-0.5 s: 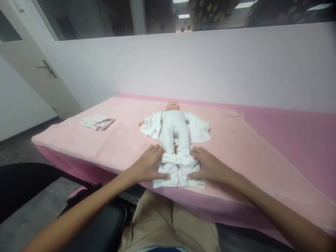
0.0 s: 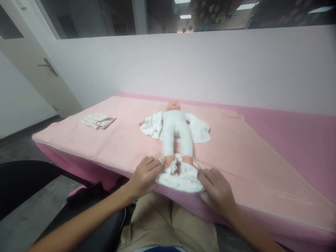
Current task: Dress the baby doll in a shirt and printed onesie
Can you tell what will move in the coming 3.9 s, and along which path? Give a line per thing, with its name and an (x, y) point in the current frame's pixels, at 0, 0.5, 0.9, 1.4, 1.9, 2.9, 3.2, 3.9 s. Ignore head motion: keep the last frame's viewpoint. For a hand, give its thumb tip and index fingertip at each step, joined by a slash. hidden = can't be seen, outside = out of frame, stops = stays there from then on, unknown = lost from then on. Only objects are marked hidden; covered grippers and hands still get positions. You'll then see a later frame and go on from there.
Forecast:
white printed baby pants: (179, 176) (195, 171) (191, 113) (191, 108) (188, 104) (190, 123) (191, 111) (202, 108)
left hand: (165, 176)/(163, 177) (177, 183)/(166, 158) (177, 79)/(166, 79) (181, 62)/(168, 60) unknown
right hand: (206, 185)/(196, 184) (217, 183)/(222, 174) (219, 75)/(224, 79) (223, 50)/(233, 58) (228, 71)/(208, 58) (204, 56)/(221, 68) (203, 61)/(206, 50) (249, 34)/(248, 48)

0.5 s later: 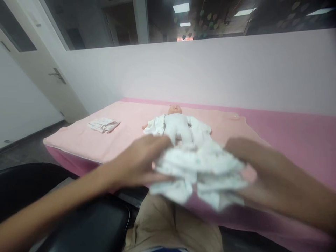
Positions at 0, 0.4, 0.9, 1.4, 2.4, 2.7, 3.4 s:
white printed baby pants: (197, 172) (191, 116) (191, 112) (188, 109) (190, 126) (191, 115) (202, 112)
left hand: (179, 180)/(169, 158) (178, 87)/(168, 86) (181, 71)/(169, 70) unknown
right hand: (217, 181)/(221, 172) (215, 82)/(221, 85) (218, 61)/(229, 66) (221, 81)/(205, 69) (201, 67)/(217, 76) (200, 72)/(203, 62) (241, 46)/(242, 58)

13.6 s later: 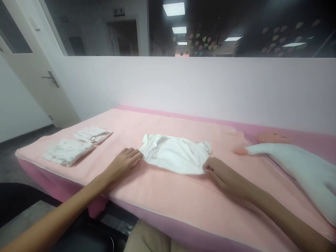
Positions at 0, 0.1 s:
white printed baby shirt: (175, 154) (176, 168)
left hand: (139, 160)/(142, 162) (134, 176)/(137, 177)
right hand: (212, 169)/(211, 177) (221, 189)/(217, 194)

